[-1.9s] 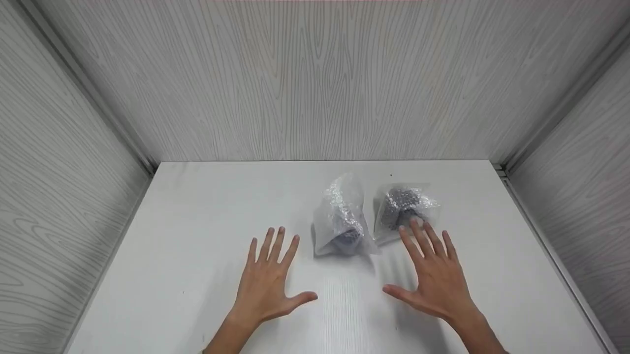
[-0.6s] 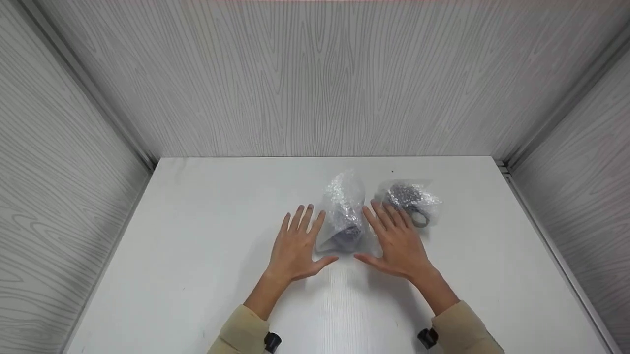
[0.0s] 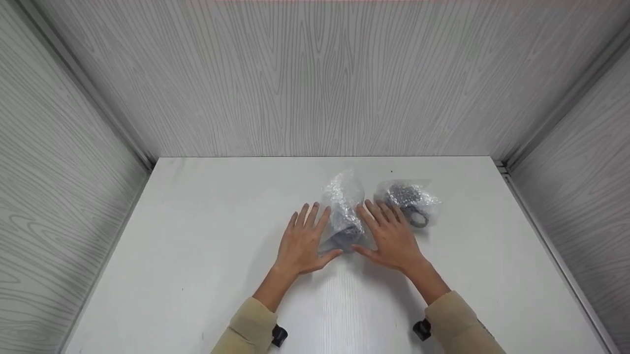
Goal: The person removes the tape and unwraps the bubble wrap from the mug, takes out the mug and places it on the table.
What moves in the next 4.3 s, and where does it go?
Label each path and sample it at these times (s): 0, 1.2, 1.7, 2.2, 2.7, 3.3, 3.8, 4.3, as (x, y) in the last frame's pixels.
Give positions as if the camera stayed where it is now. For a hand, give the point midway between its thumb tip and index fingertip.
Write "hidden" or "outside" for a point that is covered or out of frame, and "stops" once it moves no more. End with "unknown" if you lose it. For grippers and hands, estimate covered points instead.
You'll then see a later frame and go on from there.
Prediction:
clear bubble wrap sheet: (344, 216) (345, 213) (344, 215) (340, 216) (336, 220) (332, 226) (328, 231) (326, 235)
dark blue mug: (345, 232) (345, 228) (345, 229) (341, 231) (337, 235) (334, 240) (330, 246) (328, 250)
left hand: (331, 224) (329, 219) (328, 220) (324, 223) (319, 227) (316, 234) (312, 241) (311, 249)
right hand: (351, 221) (349, 220) (348, 221) (345, 224) (340, 228) (337, 235) (334, 241) (333, 248)

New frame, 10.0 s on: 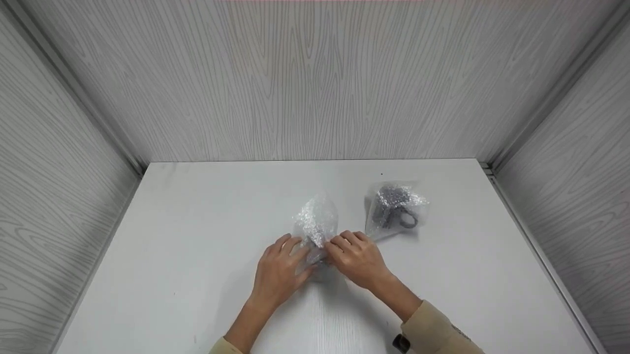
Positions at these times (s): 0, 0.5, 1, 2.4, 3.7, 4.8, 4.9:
clear bubble wrap sheet: (317, 237) (317, 237) (319, 238) (331, 245) (338, 246) stops
right hand: (322, 241) (324, 240) (328, 239) (354, 238) (381, 235) stops

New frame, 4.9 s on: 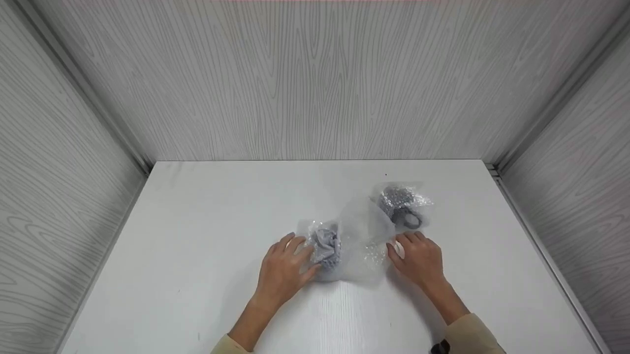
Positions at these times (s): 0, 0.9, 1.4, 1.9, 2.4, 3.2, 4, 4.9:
clear bubble wrap sheet: (344, 246) (343, 246) (337, 247) (328, 248) (327, 248) (327, 248) (326, 249) (319, 251)
left hand: (312, 252) (312, 252) (312, 252) (312, 252) (311, 252) (311, 252) (308, 249) (288, 244)
right hand: (389, 237) (376, 226) (341, 243) (331, 244) stops

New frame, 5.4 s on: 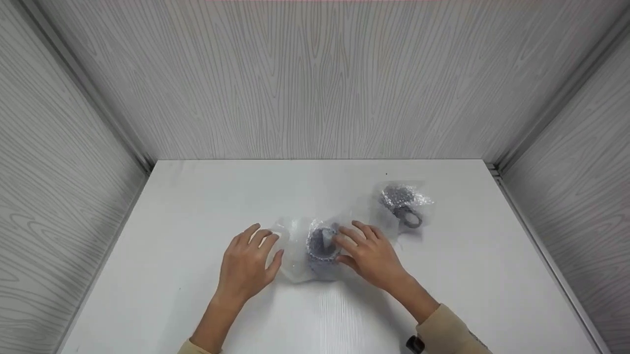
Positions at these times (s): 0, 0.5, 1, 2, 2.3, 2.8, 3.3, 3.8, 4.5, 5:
left hand: (274, 239) (256, 237) (241, 241) (232, 247) (233, 250) (234, 255) (234, 251) (245, 241) (293, 234) (314, 233)

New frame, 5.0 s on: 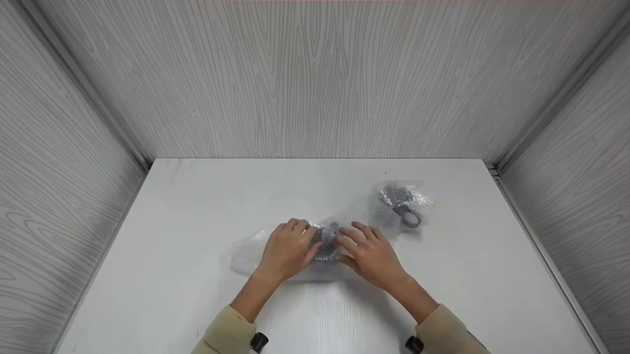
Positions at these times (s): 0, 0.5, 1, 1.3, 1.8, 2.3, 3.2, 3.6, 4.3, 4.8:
clear bubble wrap sheet: (321, 254) (324, 256) (324, 257) (324, 257) (324, 257) (324, 257) (321, 258) (320, 263) (317, 278) (315, 281)
left hand: (313, 232) (319, 230) (320, 230) (320, 231) (320, 230) (317, 232) (311, 241) (307, 249) (305, 268) (304, 279)

